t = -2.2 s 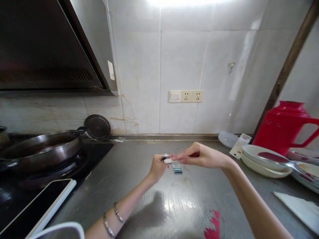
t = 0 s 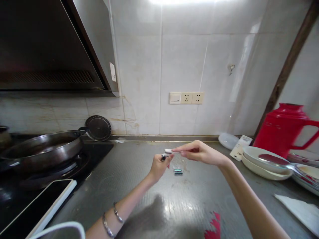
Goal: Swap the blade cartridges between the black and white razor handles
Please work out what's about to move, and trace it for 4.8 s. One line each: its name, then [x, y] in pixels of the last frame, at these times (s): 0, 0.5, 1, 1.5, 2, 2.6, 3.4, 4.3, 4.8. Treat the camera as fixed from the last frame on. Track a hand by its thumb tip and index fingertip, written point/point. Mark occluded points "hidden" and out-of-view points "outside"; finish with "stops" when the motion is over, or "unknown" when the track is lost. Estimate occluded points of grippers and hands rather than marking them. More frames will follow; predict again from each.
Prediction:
white toothbrush: [182, 151] [182, 156] [181, 157] [185, 142] [184, 143] stops
left hand: [174, 155]/[167, 168] [174, 157]/[167, 169] [174, 158]/[168, 169] [170, 149]/[169, 158] [167, 146]/[170, 154] [168, 148]/[171, 156] stops
right hand: [183, 158]/[172, 155] [182, 158]/[172, 157] [180, 160]/[170, 158] [183, 142]/[175, 137] [180, 143]/[175, 140] [176, 145]/[171, 143] [176, 144]/[171, 142] [177, 145]/[173, 143] [178, 146]/[174, 143]

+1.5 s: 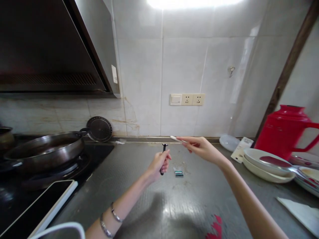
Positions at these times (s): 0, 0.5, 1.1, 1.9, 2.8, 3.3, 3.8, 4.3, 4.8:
white toothbrush: [186, 143] [185, 145] [184, 146] [184, 145] [185, 145] [185, 146] [184, 148] [190, 146] [182, 175]
right hand: [184, 144]/[176, 138] [181, 145]/[176, 141] [177, 146]/[172, 144] [177, 145]/[172, 143] [178, 146]/[174, 144] [179, 147]/[175, 144] [177, 148]/[172, 146] [184, 137]/[181, 140] [179, 162]/[177, 169]

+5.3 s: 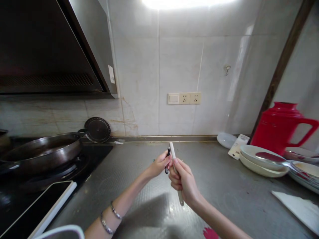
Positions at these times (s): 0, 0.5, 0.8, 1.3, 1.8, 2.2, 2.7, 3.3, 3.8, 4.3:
black and silver razor handle: [167, 160] [167, 158] [167, 157] [166, 159] [167, 159] [167, 159] [167, 159] [154, 147] stops
white toothbrush: [176, 171] [172, 175] [172, 174] [173, 176] [174, 172] [175, 171] [175, 173] [183, 168] [186, 160] [170, 178]
left hand: [173, 156]/[172, 160] [172, 157]/[171, 160] [172, 156]/[170, 160] [171, 155]/[170, 159] [172, 156]/[170, 160] [172, 156]/[170, 160] [173, 156]/[171, 160] [160, 143]/[157, 147] stops
right hand: [174, 161]/[172, 170] [171, 163]/[169, 171] [170, 164]/[168, 173] [173, 163]/[170, 172] [173, 161]/[171, 169] [174, 161]/[172, 170] [174, 161]/[172, 171] [179, 158]/[175, 159] [181, 156]/[178, 152] [165, 168]/[166, 176]

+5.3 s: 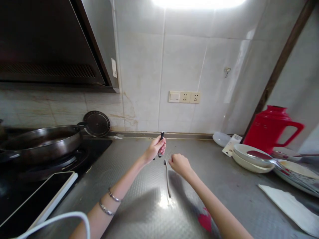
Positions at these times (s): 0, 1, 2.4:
green and black blade cartridge: hidden [175, 165] [172, 149]
left hand: [167, 140]/[165, 144] [167, 142]/[165, 146] [171, 146]/[167, 146]
right hand: [171, 160]/[173, 163] [177, 164]/[174, 165] [175, 153]/[171, 151]

